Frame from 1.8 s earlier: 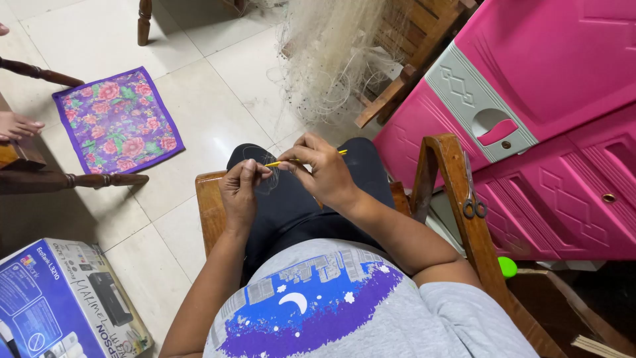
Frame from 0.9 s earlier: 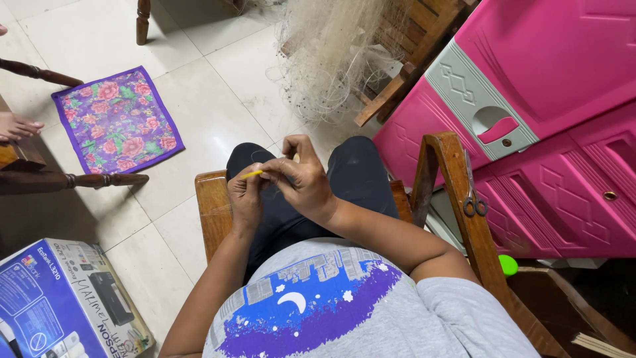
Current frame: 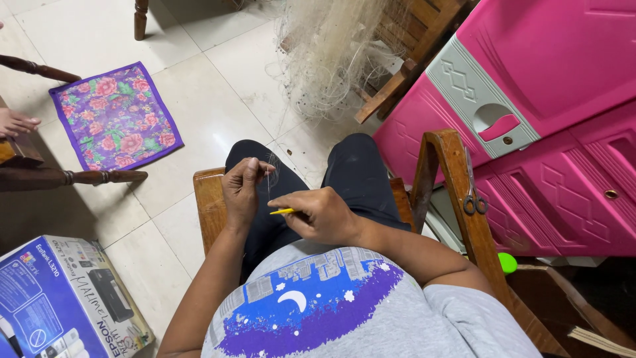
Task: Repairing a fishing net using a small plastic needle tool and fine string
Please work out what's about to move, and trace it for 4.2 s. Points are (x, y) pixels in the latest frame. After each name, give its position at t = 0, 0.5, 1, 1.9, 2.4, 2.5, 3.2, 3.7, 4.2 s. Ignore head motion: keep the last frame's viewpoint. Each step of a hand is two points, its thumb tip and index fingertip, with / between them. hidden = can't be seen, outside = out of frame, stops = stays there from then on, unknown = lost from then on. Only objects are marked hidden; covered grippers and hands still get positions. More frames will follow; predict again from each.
yellow plastic netting needle: (292, 211) (297, 189) (330, 103) (273, 138) (177, 268) (173, 269) (305, 161) (299, 163) (279, 170)
fine clear fishing net section: (270, 173) (278, 179) (287, 180) (277, 184) (284, 179) (284, 180) (272, 174) (271, 178) (269, 184)
left hand: (255, 159)/(272, 170) (285, 168)/(282, 172) (287, 169)/(291, 169) (268, 166)/(274, 162) (269, 167)/(275, 172) (273, 168)/(277, 174) (260, 159)/(260, 161) (259, 159)/(261, 160) (270, 165)/(271, 165)
right hand: (283, 211)/(272, 205) (295, 195)/(290, 188) (300, 121)/(307, 138) (265, 151)/(256, 152) (172, 278)/(159, 278) (172, 268)/(159, 271) (292, 160)/(290, 154) (284, 161)/(283, 157) (268, 169)/(270, 166)

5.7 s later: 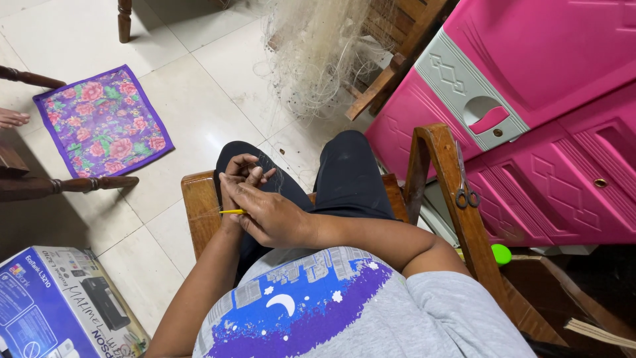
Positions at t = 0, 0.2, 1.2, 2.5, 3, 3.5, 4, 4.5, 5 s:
yellow plastic netting needle: (245, 212) (255, 216) (267, 223) (294, 161) (272, 225) (291, 210) (291, 210) (277, 187) (310, 161)
left hand: (258, 167)/(256, 158) (260, 169)/(257, 160) (267, 166)/(264, 159) (251, 161)/(271, 174) (248, 157)/(274, 167) (247, 156)/(273, 162) (266, 156)/(272, 164) (264, 164)/(265, 172) (253, 159)/(255, 166)
right hand: (229, 214)/(211, 177) (230, 224)/(210, 191) (248, 237)/(227, 214) (270, 165)/(265, 161) (272, 233)/(258, 227) (277, 210)/(266, 201) (262, 213)/(256, 214) (279, 189)/(264, 180) (287, 159)/(285, 161)

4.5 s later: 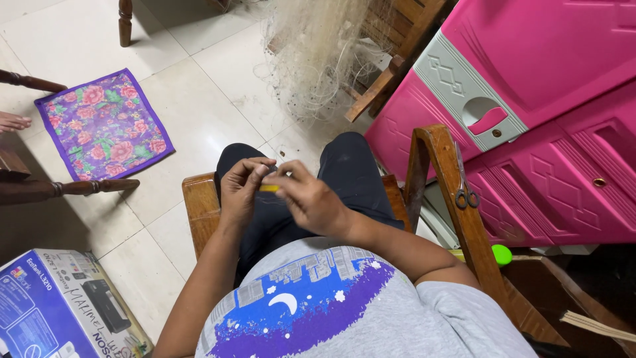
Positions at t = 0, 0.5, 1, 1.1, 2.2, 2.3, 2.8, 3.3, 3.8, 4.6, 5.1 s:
yellow plastic netting needle: (276, 188) (308, 162) (285, 172) (283, 171) (295, 206) (297, 203) (301, 185) (314, 193) (325, 188) (309, 186) (313, 172)
fine clear fishing net section: (270, 174) (274, 186) (275, 193) (274, 193) (274, 179) (274, 179) (276, 189) (272, 191) (278, 186) (271, 179) (265, 183)
left hand: (263, 166)/(265, 173) (253, 160)/(254, 168) (260, 169)/(263, 173) (265, 171)/(267, 175) (265, 171)/(262, 158) (275, 177)/(264, 157) (256, 168)/(265, 166) (273, 177)/(262, 153) (265, 181)/(261, 179) (235, 165)/(238, 170) (237, 168)/(239, 173)
right hand: (278, 190)/(263, 181) (286, 161)/(284, 162) (269, 174)/(266, 168) (269, 173)/(267, 168) (284, 210)/(272, 203) (281, 204)/(269, 199) (286, 181)/(283, 185) (290, 200)/(291, 204) (300, 194)/(301, 198) (299, 185)/(296, 189) (302, 177)/(288, 158)

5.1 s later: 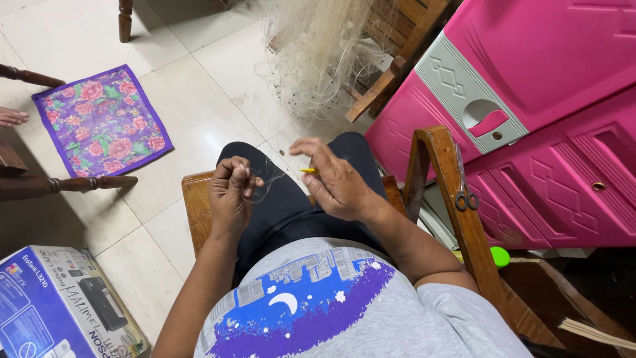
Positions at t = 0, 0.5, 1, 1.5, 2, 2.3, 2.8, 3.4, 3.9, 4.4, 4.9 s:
yellow plastic netting needle: (316, 171) (282, 121) (259, 150) (240, 176) (195, 89) (211, 70) (223, 71) (276, 163) (277, 160) (269, 160) (305, 192)
fine clear fishing net section: (266, 181) (268, 181) (266, 183) (260, 187) (262, 170) (261, 169) (264, 167) (262, 170) (265, 173) (263, 183) (261, 166)
left hand: (239, 166)/(241, 171) (245, 169)/(249, 174) (249, 167)/(253, 173) (253, 165)/(250, 165) (244, 168)/(243, 171) (245, 172)/(247, 160) (253, 167)/(254, 171) (244, 163)/(246, 164) (249, 166)/(250, 166) (255, 167)/(256, 168) (246, 159)/(249, 160)
right hand: (305, 176)/(291, 157) (255, 135)/(264, 145) (258, 169)/(245, 169) (224, 192)/(220, 190) (167, 89)/(181, 80) (189, 56)/(197, 53) (197, 51)/(209, 51) (270, 159)/(264, 159) (268, 156)/(268, 162) (253, 167)/(255, 164) (296, 166)/(291, 160)

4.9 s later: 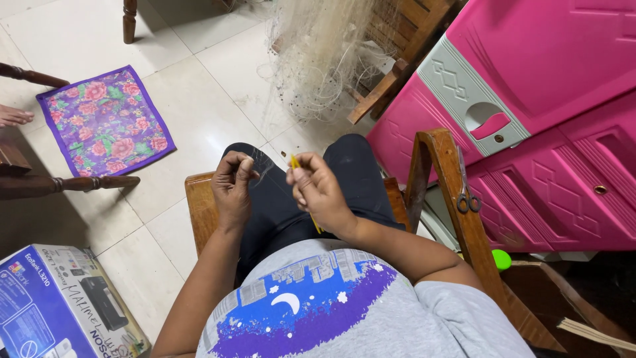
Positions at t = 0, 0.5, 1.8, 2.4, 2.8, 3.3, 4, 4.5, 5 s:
yellow plastic netting needle: (306, 194) (310, 188) (313, 187) (282, 211) (286, 198) (291, 161) (285, 169) (276, 177) (300, 124)
fine clear fishing net section: (262, 167) (270, 178) (270, 180) (277, 182) (265, 176) (264, 182) (267, 191) (266, 192) (273, 178)
left hand: (247, 160)/(250, 162) (252, 166)/(263, 165) (257, 167)/(261, 172) (264, 175)/(262, 177) (252, 168)/(255, 172) (249, 167)/(253, 169) (252, 170)/(257, 170) (263, 174)/(264, 170) (271, 173)/(266, 169)
right hand: (297, 168)/(292, 162) (286, 189)/(278, 185) (291, 189)/(282, 187) (270, 215)/(259, 200) (284, 195)/(261, 185) (281, 159)/(274, 159) (275, 169)/(273, 164) (262, 177)/(264, 173) (302, 118)/(311, 111)

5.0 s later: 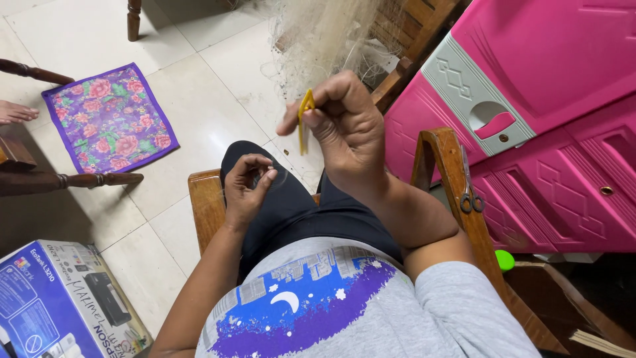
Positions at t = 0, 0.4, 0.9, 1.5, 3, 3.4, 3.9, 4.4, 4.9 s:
yellow plastic netting needle: (304, 119) (314, 152) (310, 148) (258, 163) (291, 168) (293, 218) (316, 183) (310, 192) (355, 121)
fine clear fishing net section: (276, 175) (269, 170) (271, 173) (266, 180) (277, 191) (287, 185) (287, 185) (293, 185) (327, 175)
left hand: (273, 170)/(269, 166) (262, 157)/(261, 159) (255, 154)/(266, 160) (256, 158)/(272, 171) (265, 162)/(282, 177) (275, 162)/(294, 175) (281, 164)/(293, 172) (296, 169)/(297, 170) (320, 162)/(326, 164)
right hand: (306, 113)/(315, 106) (301, 155)/(296, 149) (304, 148)/(301, 144) (260, 160)/(251, 159) (279, 169)/(276, 164) (290, 225)/(285, 224) (302, 184)/(299, 180) (301, 200)/(297, 196) (334, 122)/(335, 132)

